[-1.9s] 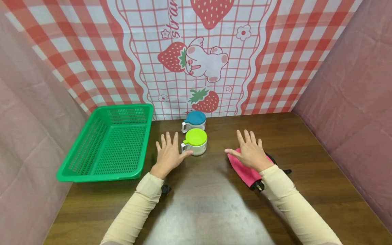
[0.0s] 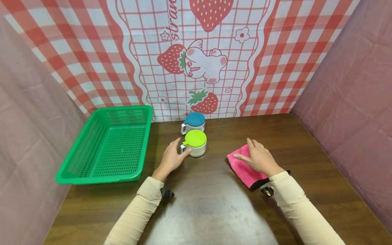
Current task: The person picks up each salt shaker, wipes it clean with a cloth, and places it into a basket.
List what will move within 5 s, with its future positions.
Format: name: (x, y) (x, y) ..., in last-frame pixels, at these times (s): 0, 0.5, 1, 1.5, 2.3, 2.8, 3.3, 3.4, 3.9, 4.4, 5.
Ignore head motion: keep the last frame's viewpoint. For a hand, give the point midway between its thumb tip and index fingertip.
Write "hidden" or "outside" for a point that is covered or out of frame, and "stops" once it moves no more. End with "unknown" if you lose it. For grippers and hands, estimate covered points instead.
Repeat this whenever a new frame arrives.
right hand: (245, 147) (246, 150) (246, 152) (246, 155) (246, 158) (249, 158) (250, 159) (252, 158) stops

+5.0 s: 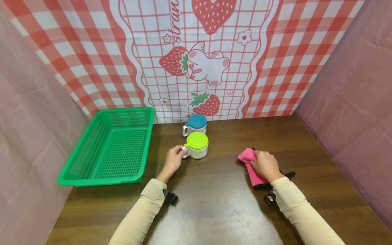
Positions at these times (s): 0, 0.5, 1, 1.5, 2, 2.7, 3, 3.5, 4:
salt shaker with lime green lid: (198, 145) (198, 145) (199, 145) (201, 146) (203, 148) (208, 151) (210, 152) stops
pink cloth with black trim: (254, 170) (254, 170) (253, 169) (249, 169) (247, 170) (244, 172) (243, 172) (240, 174) (237, 175)
left hand: (190, 149) (192, 149) (194, 151) (196, 153) (198, 155) (204, 158) (205, 160) (207, 160) (208, 161)
right hand: (254, 158) (255, 158) (253, 156) (250, 154) (247, 155) (243, 158) (242, 158) (240, 161) (239, 163)

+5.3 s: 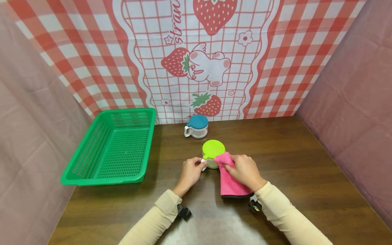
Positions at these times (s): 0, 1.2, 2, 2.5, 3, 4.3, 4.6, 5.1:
pink cloth with black trim: (231, 178) (225, 180) (224, 183) (224, 184) (231, 185) (233, 181) stops
right hand: (231, 165) (227, 166) (225, 170) (225, 173) (229, 170) stops

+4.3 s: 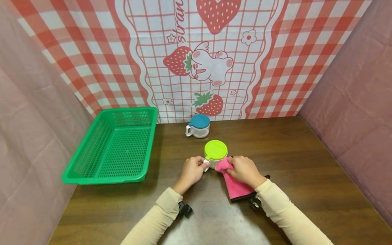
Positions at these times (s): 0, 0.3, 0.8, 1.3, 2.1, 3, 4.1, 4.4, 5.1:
pink cloth with black trim: (235, 182) (234, 182) (236, 183) (239, 180) (239, 177) stops
right hand: (232, 168) (232, 170) (233, 170) (236, 165) (234, 160) (235, 168) (238, 165) stops

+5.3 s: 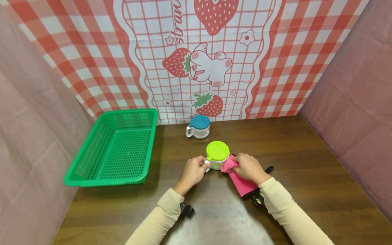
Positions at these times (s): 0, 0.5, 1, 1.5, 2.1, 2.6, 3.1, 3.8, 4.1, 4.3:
pink cloth with black trim: (241, 178) (243, 179) (246, 176) (247, 172) (245, 173) (244, 175) (247, 174) stops
right hand: (237, 167) (237, 167) (240, 162) (241, 157) (239, 159) (238, 164) (240, 161) stops

